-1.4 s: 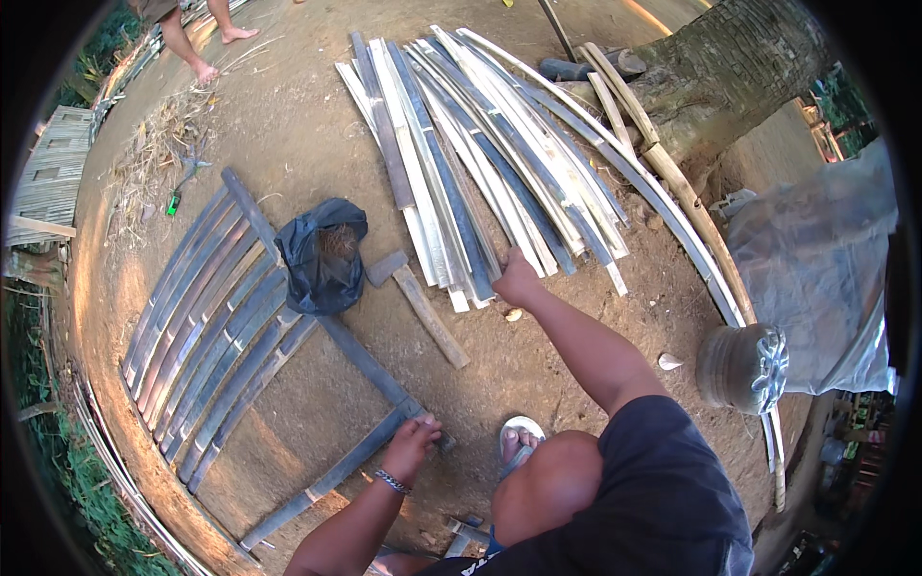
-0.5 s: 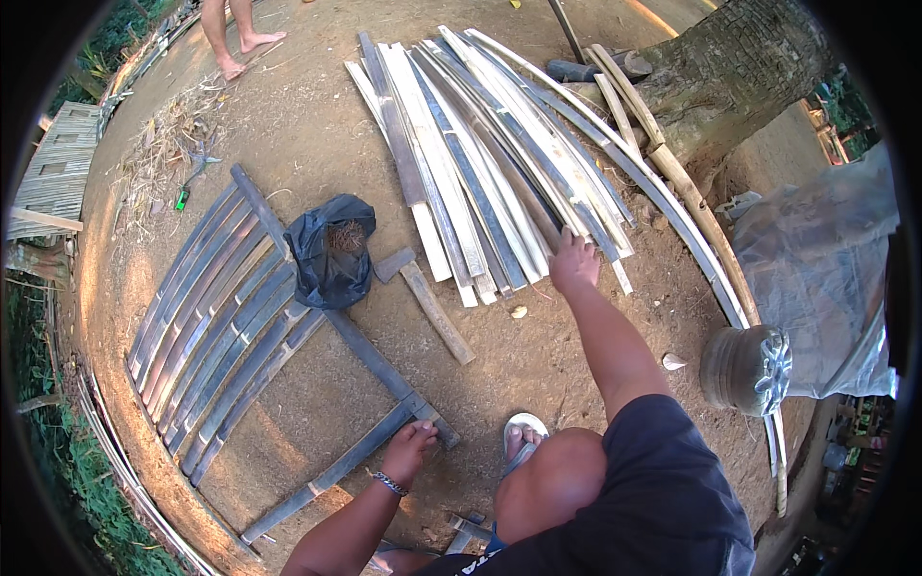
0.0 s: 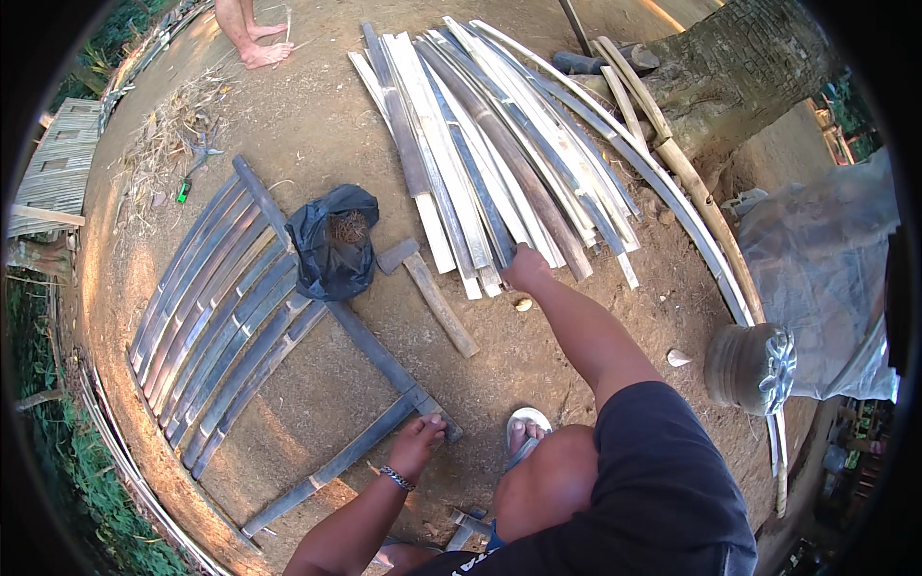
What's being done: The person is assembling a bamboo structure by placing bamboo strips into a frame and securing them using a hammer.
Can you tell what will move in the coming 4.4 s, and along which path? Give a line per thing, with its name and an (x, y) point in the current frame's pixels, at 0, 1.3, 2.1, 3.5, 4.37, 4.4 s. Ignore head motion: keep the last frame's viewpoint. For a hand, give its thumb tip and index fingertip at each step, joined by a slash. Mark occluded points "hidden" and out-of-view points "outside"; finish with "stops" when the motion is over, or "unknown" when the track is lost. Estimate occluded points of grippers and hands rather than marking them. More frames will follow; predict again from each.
blue-gray bamboo strip with scuffed end: (468, 166) (469, 166) (464, 152) (424, 314) (479, 178) (475, 174)
gray-tan bamboo strip: hidden hidden hidden (430, 311) (444, 227) (444, 227)
left hand: (435, 419)/(439, 418) (438, 413)/(442, 413) (428, 415)/(434, 415) (440, 429)/(443, 421) (459, 339)/(445, 323) (462, 341)/(447, 321)
right hand: (502, 272)/(517, 254) (479, 280)/(493, 278) (490, 273)/(510, 257) (440, 315)/(437, 321) (492, 216)/(505, 216) (492, 210)/(504, 210)

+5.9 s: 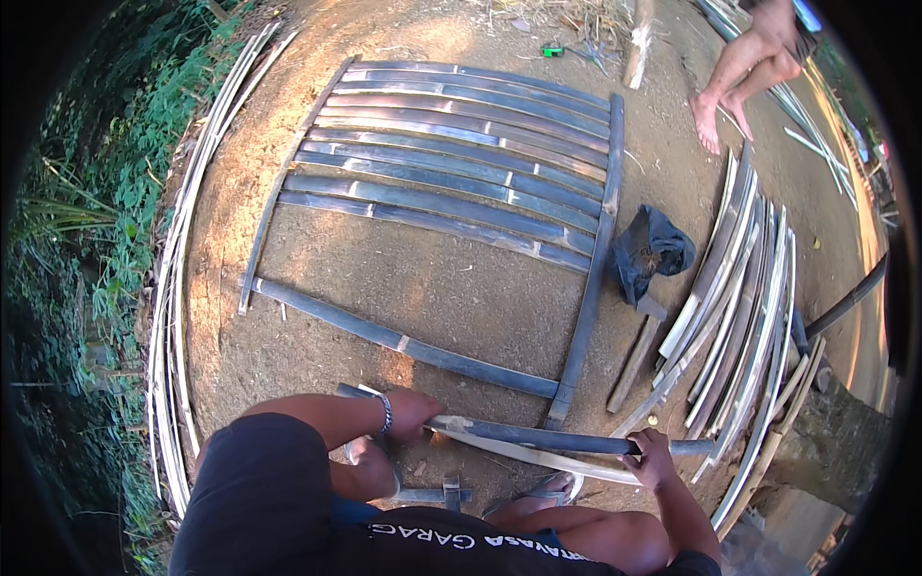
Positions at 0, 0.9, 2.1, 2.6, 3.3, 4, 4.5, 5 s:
blue-gray bamboo strip with scuffed end: (533, 436) (455, 258) (416, 245) (413, 253) (424, 253) stops
narrow blue-gray bamboo strip with pale underside: (533, 456) (533, 456) (533, 456) (533, 456) (533, 456) (533, 456) (512, 453) (510, 451)
left hand: (420, 428)/(439, 410) (368, 346)/(373, 317) (358, 343)/(365, 320) (353, 343)/(362, 320) (348, 341)/(358, 319) (349, 345)/(357, 316) (370, 376)/(379, 355) (372, 392)/(380, 375)
right hand: (621, 458)/(628, 439) (587, 327)/(586, 300) (493, 283)/(495, 258) (518, 289)/(520, 268) (532, 288)/(535, 268) (533, 345)/(538, 319) (574, 483)/(577, 465) (562, 477)/(569, 458)

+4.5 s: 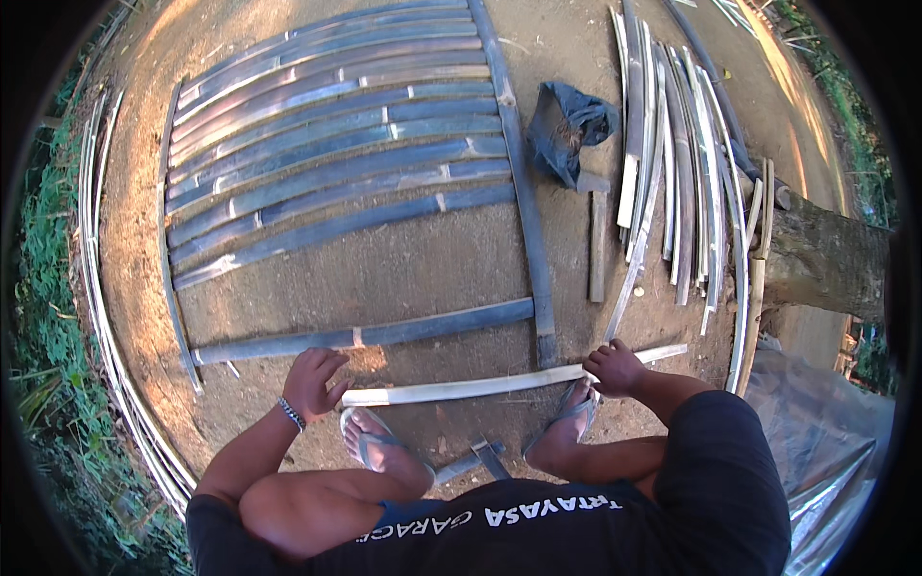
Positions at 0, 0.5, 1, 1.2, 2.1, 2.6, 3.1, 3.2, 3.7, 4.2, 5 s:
narrow blue-gray bamboo strip with pale underside: (519, 382) (516, 382) (505, 384) (449, 359) (357, 278) (325, 270) (330, 264) (332, 263) (341, 257) (345, 252) (358, 247)
left hand: (345, 384)/(343, 359) (357, 398)/(355, 377) (385, 413)/(385, 378) (371, 383)/(370, 351) (287, 302)/(277, 280) (268, 313)/(250, 284) (271, 311)/(256, 280) (273, 310)/(258, 279) (272, 299)/(262, 271) (258, 292)/(257, 265) (397, 315)/(404, 285)
right hand: (593, 384)/(587, 366) (578, 383)/(576, 362) (564, 390)/(563, 376) (517, 363)/(512, 343) (510, 268)/(497, 244) (426, 257)/(415, 234) (431, 252)/(420, 230) (441, 247)/(430, 225) (448, 240)/(438, 219) (445, 239)/(435, 219) (660, 311)/(660, 309)

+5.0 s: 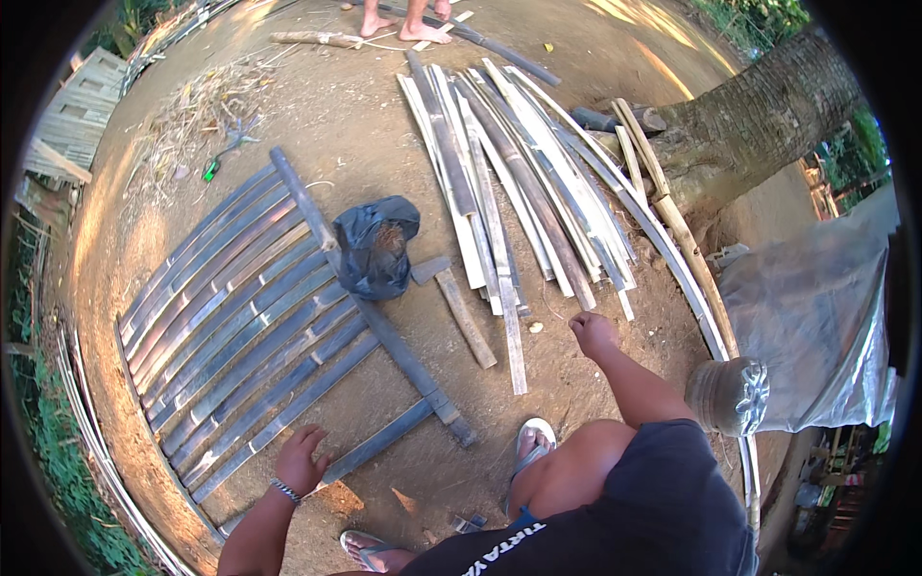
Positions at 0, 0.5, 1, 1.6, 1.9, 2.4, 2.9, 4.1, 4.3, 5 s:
wide brown bamboo strip: (527, 180) (527, 181) (509, 200) (505, 220) (505, 220) (505, 220) hidden hidden hidden hidden
slim dark blue bamboo strip: hidden hidden (575, 202) (575, 202) (575, 202) (553, 191) (499, 249) (482, 278) (483, 283) (480, 297)
dark purplish bamboo strip: hidden hidden hidden (564, 186) (561, 185) (561, 185) (561, 185) (549, 169) (555, 180) (555, 180)
left hand: (329, 457)/(322, 434) (489, 445)/(483, 425) (458, 436)/(451, 417) (451, 453)/(444, 432) (455, 446)/(447, 425) (450, 443)/(442, 425) (431, 366)/(449, 374) (447, 427)/(448, 430) (446, 432)/(449, 426) (436, 451)/(437, 453)
right hand: (568, 329)/(571, 325) (564, 300)/(576, 274) (535, 312)/(545, 278) (606, 266)/(611, 246) (564, 283)/(567, 269) (539, 283)/(556, 272) (446, 405)/(443, 409) (576, 265)/(577, 267) (567, 275)/(570, 273) (504, 273)/(517, 281)

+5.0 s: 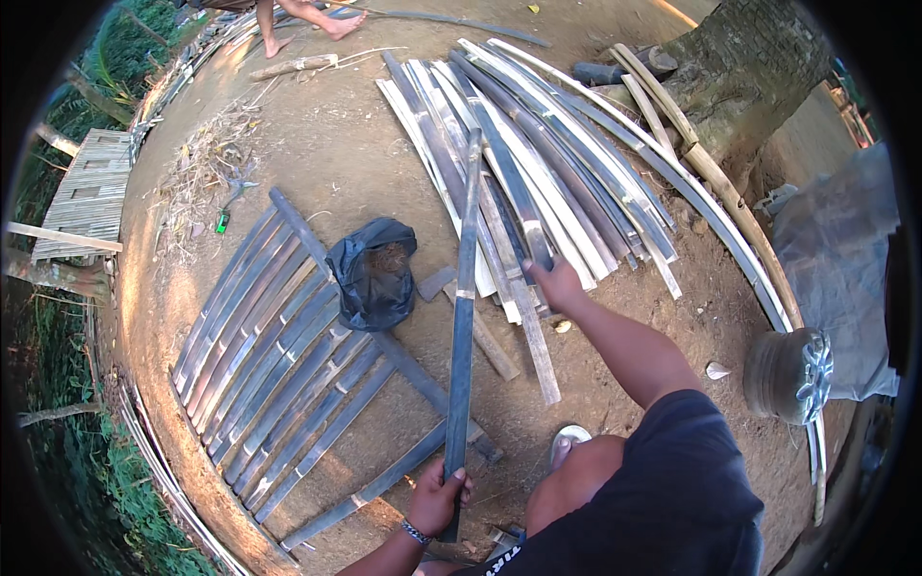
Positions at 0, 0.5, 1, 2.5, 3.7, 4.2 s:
wide brown bamboo strip: hidden hidden hidden hidden (498, 214) (506, 191)
slim dark blue bamboo strip: (462, 324) (327, 311) (301, 386) (296, 377) (315, 381) (302, 371)
wide dark blue bamboo strip: (504, 161) (328, 292) (306, 432) (307, 431) (329, 431) (322, 428)
dark blue-gray bamboo strip: hidden hidden hidden (462, 217) (326, 418) (319, 415)
left hand: (458, 472)/(460, 473) (402, 408)/(411, 411) (366, 442)/(366, 446) (361, 453)/(361, 444) (391, 453)/(398, 457) (391, 455)/(395, 457)
right hand: (519, 271)/(540, 274) (464, 434)/(471, 407) (430, 451)/(432, 419) (454, 325)/(463, 334) (526, 288)/(534, 273) (557, 277)/(553, 272)

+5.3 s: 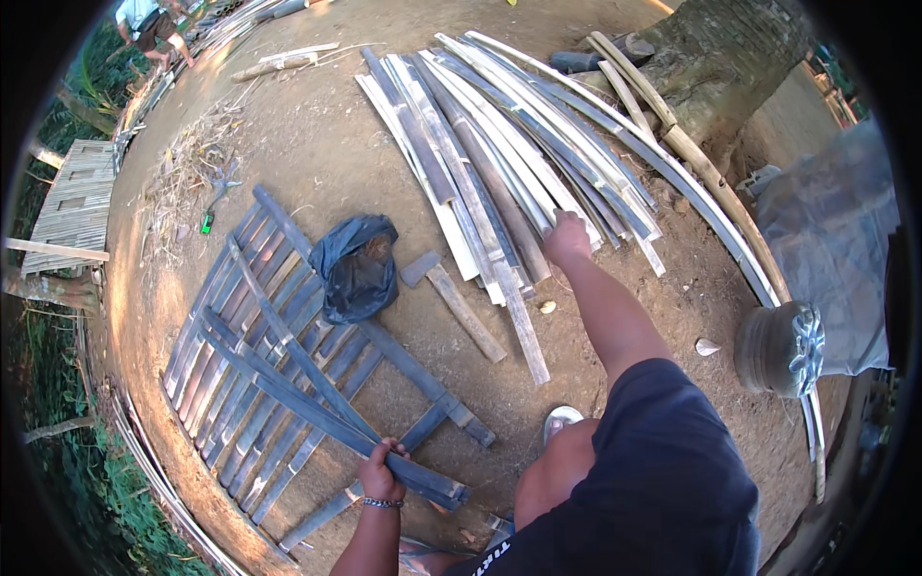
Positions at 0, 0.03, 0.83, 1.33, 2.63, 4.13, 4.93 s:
pale cream bamboo strip: (524, 158) (524, 158) (525, 177) (544, 189) (544, 189) hidden hidden
dark bamboo strip with white underside: hidden hidden hidden hidden hidden (506, 152) (519, 177)
right hand: (548, 233)/(558, 212) (556, 234)/(567, 212) (571, 253)/(579, 230) (597, 244)/(599, 222) (514, 267)/(524, 271) (582, 238)/(575, 222) (541, 248)/(545, 234)

